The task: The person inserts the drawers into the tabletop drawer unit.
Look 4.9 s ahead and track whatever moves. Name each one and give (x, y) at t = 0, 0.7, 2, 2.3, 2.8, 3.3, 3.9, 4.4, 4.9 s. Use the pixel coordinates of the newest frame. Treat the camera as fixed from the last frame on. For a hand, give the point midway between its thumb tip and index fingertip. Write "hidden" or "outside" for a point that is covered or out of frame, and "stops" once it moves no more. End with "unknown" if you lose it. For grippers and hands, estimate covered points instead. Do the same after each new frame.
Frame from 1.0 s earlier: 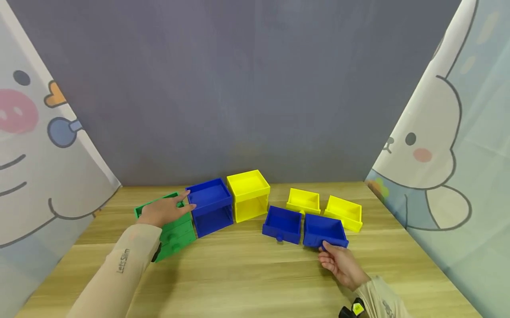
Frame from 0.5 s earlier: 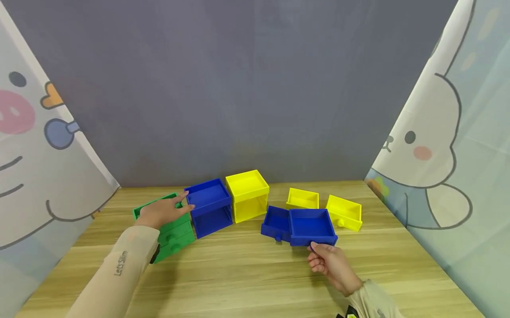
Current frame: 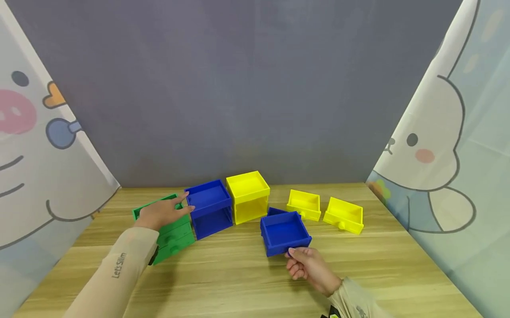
blue drawer: (285, 233) (254, 237) (225, 240) (223, 239) (221, 237) (219, 236) stops
right hand: (286, 259) (254, 262) (225, 266) (222, 264) (219, 261) (217, 259) stops

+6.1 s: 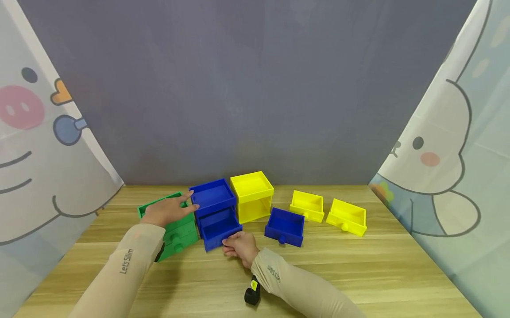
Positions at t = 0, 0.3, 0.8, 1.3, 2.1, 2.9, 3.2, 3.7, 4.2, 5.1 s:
right hand: (221, 247) (220, 243) (219, 240) (219, 239) (217, 237) (214, 231) (215, 232) (229, 252) (261, 255) (287, 256)

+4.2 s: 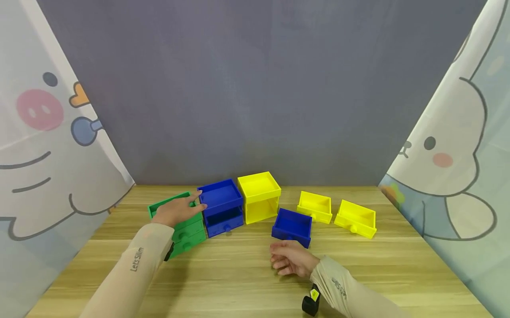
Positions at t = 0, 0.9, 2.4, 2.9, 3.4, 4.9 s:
blue drawer: (292, 228) (292, 228) (294, 226) (288, 229) (268, 229) (229, 229)
right hand: (268, 255) (294, 255) (290, 244) (283, 248) (265, 252) (228, 255)

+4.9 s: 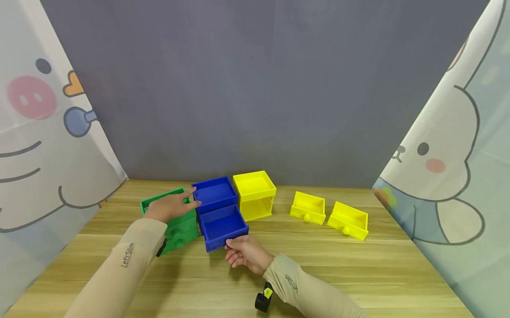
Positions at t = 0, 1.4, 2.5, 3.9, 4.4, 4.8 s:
blue drawer: (223, 227) (224, 226) (223, 224) (222, 220) stops
right hand: (221, 253) (222, 250) (219, 246) (218, 240) (217, 237) (216, 236)

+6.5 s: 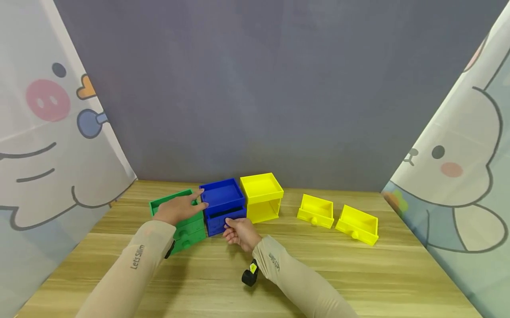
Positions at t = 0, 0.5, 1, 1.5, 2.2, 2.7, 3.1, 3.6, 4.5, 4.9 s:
left hand: (202, 199) (202, 199) (202, 200) (202, 200) (202, 200) (202, 200) (207, 194) (239, 194) (247, 194) (246, 193)
right hand: (220, 228) (220, 227) (219, 224) (219, 223) (230, 224) (282, 224) (304, 224) (317, 225) (315, 226) (313, 224)

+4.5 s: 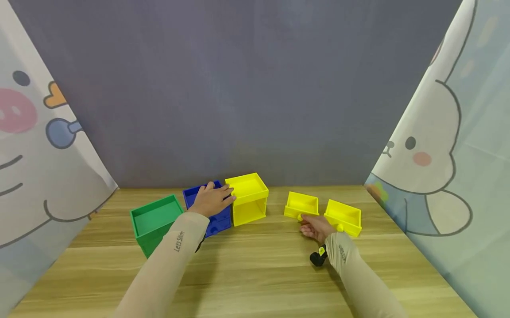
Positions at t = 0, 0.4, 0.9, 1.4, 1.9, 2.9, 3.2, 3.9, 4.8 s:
yellow drawer: (301, 206) (301, 205) (302, 205) (296, 210) (291, 215) (265, 225) (258, 226) (255, 222) (256, 220)
right hand: (302, 222) (300, 221) (300, 219) (296, 223) (294, 231) (271, 245) (263, 244) (258, 239) (258, 236)

